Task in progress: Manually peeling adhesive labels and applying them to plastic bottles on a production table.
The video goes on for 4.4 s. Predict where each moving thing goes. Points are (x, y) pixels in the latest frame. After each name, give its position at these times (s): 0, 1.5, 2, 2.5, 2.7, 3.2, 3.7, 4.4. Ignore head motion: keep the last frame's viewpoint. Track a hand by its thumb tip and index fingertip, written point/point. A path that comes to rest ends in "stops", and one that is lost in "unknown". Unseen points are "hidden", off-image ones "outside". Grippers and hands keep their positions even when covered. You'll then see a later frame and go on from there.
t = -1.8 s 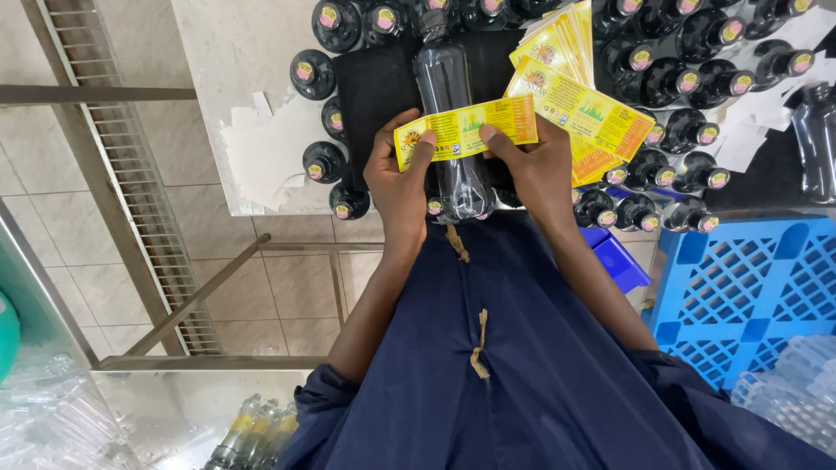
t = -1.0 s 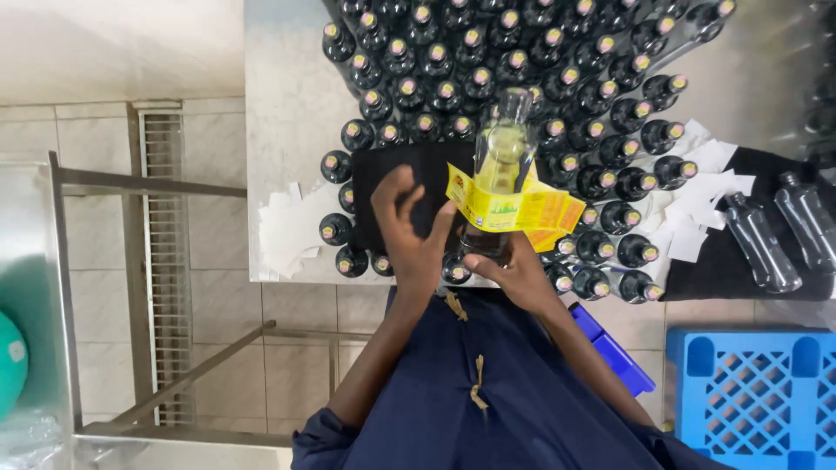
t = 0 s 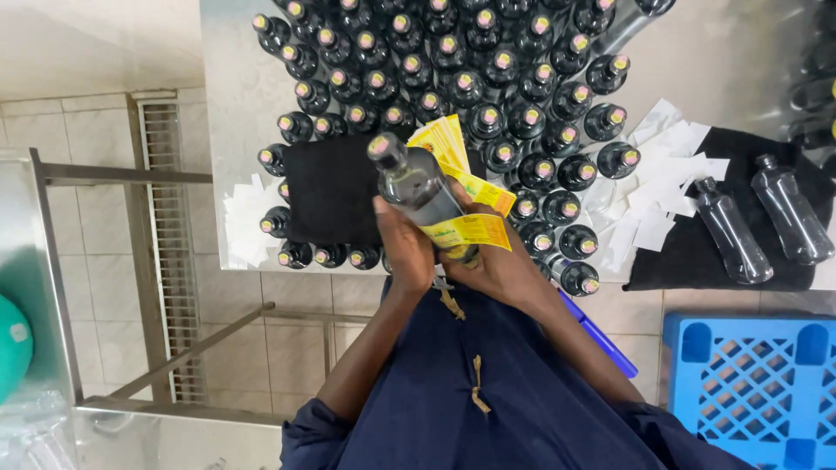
clear plastic bottle: (426, 200) (236, 413) outside outside outside outside outside hidden
yellow adhesive label: (460, 232) (254, 412) outside outside outside outside outside hidden
left hand: (387, 201)/(415, 161) (224, 447)/(208, 378) outside outside outside outside outside (349, 446)/(347, 350)
right hand: (431, 256)/(447, 180) (276, 438)/(255, 392) (336, 405)/(315, 378) (341, 402)/(319, 375) (360, 382)/(341, 355) (353, 384)/(335, 360) (348, 387)/(332, 366) (334, 424)/(299, 322)

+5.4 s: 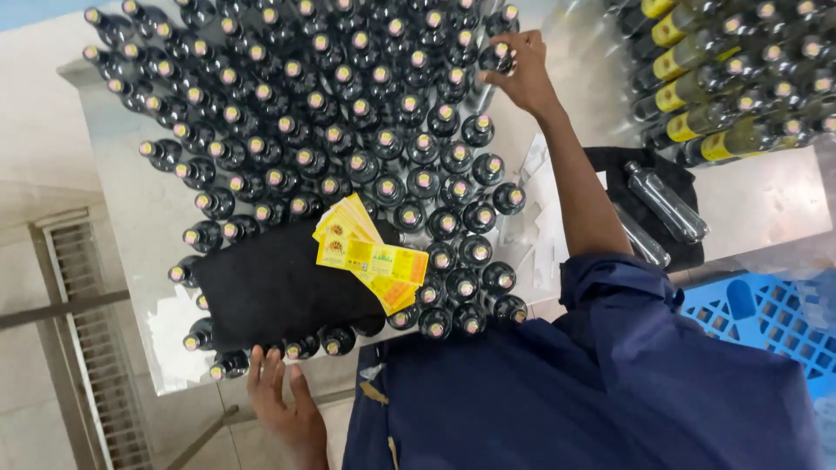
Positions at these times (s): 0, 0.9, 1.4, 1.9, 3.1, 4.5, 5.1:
clear plastic bottle: (487, 74) (412, 337) (289, 296) (286, 292) (297, 288) (299, 281) (299, 281)
yellow adhesive label: (372, 258) (372, 258) (372, 258) (372, 258) (372, 258) (357, 323) (345, 329)
left hand: (291, 367)/(276, 351) (248, 352)/(253, 330) (249, 344)/(247, 318) (244, 329)/(240, 307) (243, 328)/(239, 307) (304, 329)/(302, 301) (322, 329)/(319, 316)
right hand: (482, 68)/(492, 39) (445, 261)/(453, 224) (268, 229)/(272, 218) (259, 223)/(273, 220) (273, 222)/(286, 200) (352, 310)/(351, 297) (312, 349)/(313, 321)

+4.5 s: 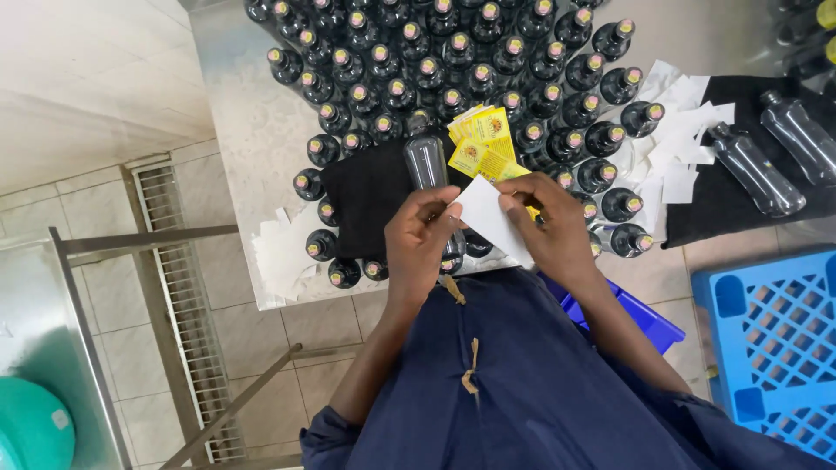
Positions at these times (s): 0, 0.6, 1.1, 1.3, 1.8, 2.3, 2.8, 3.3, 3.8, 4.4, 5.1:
yellow adhesive label: (496, 219) (490, 220) (528, 203) (524, 206) (508, 234) (496, 215) (443, 236) (431, 227) (504, 192) (435, 225) (463, 239)
white label backing paper: (494, 219) (485, 220) (494, 214) (455, 195) (504, 280) (490, 229) (446, 241) (408, 251) (281, 244) stops
left hand: (458, 212)/(454, 187) (471, 217)/(466, 205) (471, 225)/(468, 207) (423, 207)/(413, 189) (495, 228)/(476, 192) (476, 261)/(475, 203) (444, 247)/(445, 217) (359, 245)/(387, 236) (234, 266)/(255, 274) (448, 274)/(432, 236) (422, 244)/(427, 235)
right hand: (504, 198)/(503, 185) (476, 225)/(475, 200) (534, 197)/(530, 194) (539, 217)/(540, 218) (518, 239)/(527, 209) (500, 220)/(508, 212) (438, 250)/(437, 238) (431, 249)/(434, 240) (541, 200)/(547, 185) (430, 263)/(427, 240) (481, 240)/(485, 234)

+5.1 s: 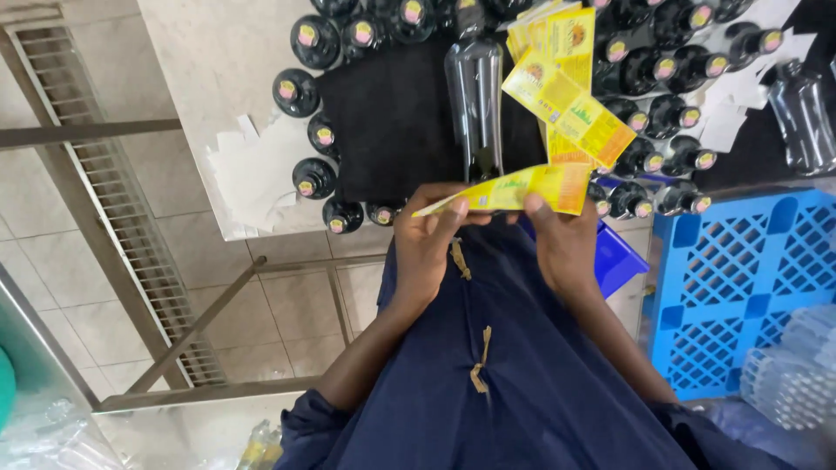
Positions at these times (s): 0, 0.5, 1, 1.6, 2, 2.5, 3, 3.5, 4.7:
clear plastic bottle: (477, 102) (477, 102) (491, 112) (487, 108) (476, 106) (477, 110) (469, 105) (474, 112) (474, 112)
yellow adhesive label: (507, 193) (484, 148) (506, 150) (508, 148) (496, 155) (501, 150) (496, 159) (493, 151) (497, 144)
left hand: (463, 202)/(465, 186) (450, 154)/(443, 119) (483, 168)/(472, 124) (480, 169)/(464, 124) (484, 183)/(477, 154) (466, 166)/(455, 126) (471, 178)/(451, 127) (458, 165)/(440, 123) (465, 160)/(449, 122)
right hand: (526, 195)/(527, 184) (506, 145)/(511, 128) (522, 141)/(525, 124) (526, 147)/(533, 109) (506, 151)/(508, 124) (527, 148)/(522, 134) (522, 152)/(514, 140) (520, 149)/(515, 134) (525, 140)/(517, 132)

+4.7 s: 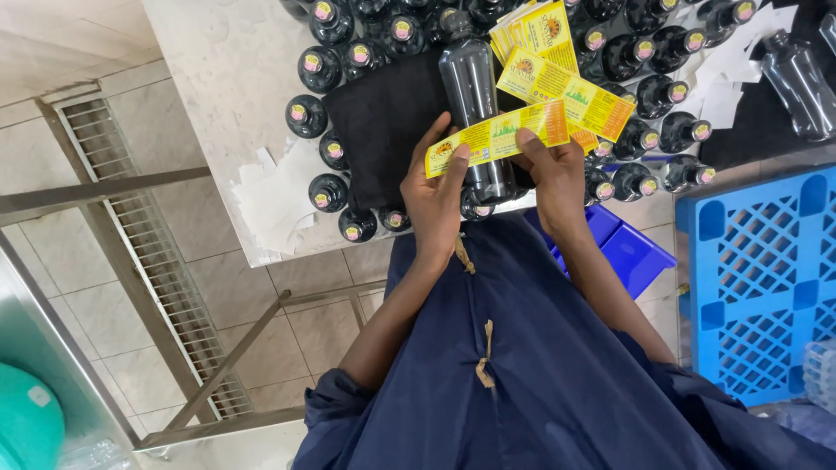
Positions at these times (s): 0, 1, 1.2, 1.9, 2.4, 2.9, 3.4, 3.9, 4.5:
clear plastic bottle: (474, 107) (474, 107) (474, 107) (474, 107) (474, 107) (474, 107) (468, 115) (471, 109) (607, 59)
yellow adhesive label: (496, 137) (499, 120) (499, 117) (498, 118) (498, 118) (493, 119) (484, 123) (484, 124) (655, 126)
left hand: (468, 154)/(450, 122) (468, 132)/(456, 120) (466, 132)/(458, 120) (466, 133)/(459, 120) (466, 131)/(456, 118) (465, 133)/(453, 122) (459, 125)/(446, 121) (456, 123)/(448, 128) (620, 168)/(595, 133)
right hand: (522, 130)/(514, 125) (522, 110)/(517, 106) (520, 109)/(516, 103) (520, 111)/(517, 103) (518, 111)/(517, 105) (513, 111)/(515, 110) (501, 117)/(510, 113) (512, 138)/(524, 101) (573, 172)/(575, 137)

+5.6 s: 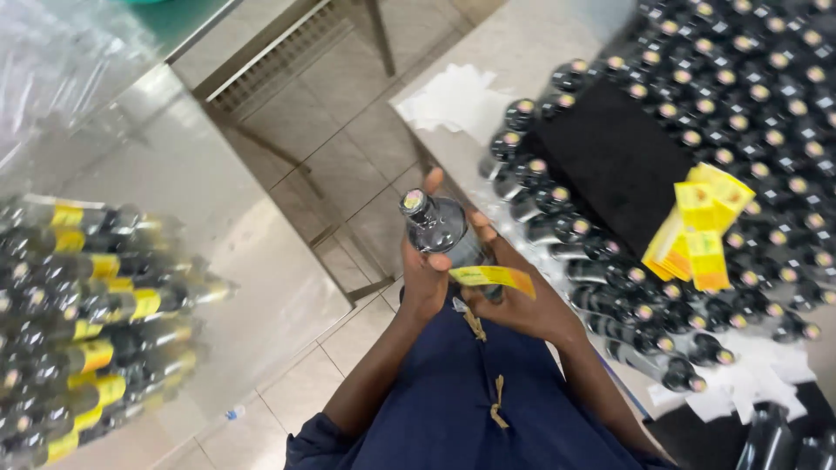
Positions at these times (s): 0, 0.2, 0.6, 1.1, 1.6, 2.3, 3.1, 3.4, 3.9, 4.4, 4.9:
clear plastic bottle: (451, 242) (376, 249) (288, 305) (273, 330) (266, 303) (130, 411) (95, 397) hidden hidden hidden hidden
yellow adhesive label: (489, 275) (409, 258) (314, 309) (291, 344) (286, 303) (142, 404) (118, 387) hidden hidden hidden hidden
left hand: (453, 265)/(435, 176) (362, 244)/(335, 204) (296, 308)/(259, 266) (247, 347)/(254, 276) (284, 313)/(269, 286) (146, 395)/(106, 432) (130, 382)/(81, 427) (130, 380)/(105, 426) (439, 221)/(418, 195) (550, 209)/(541, 187) (623, 185)/(624, 147)
right hand: (466, 297)/(471, 227) (413, 295)/(429, 239) (319, 328)/(323, 295) (285, 377)/(276, 311) (290, 345)/(284, 285) (380, 333)/(376, 296) (382, 322)/(377, 290) (388, 305)/(383, 278) (586, 275)/(596, 257) outside outside

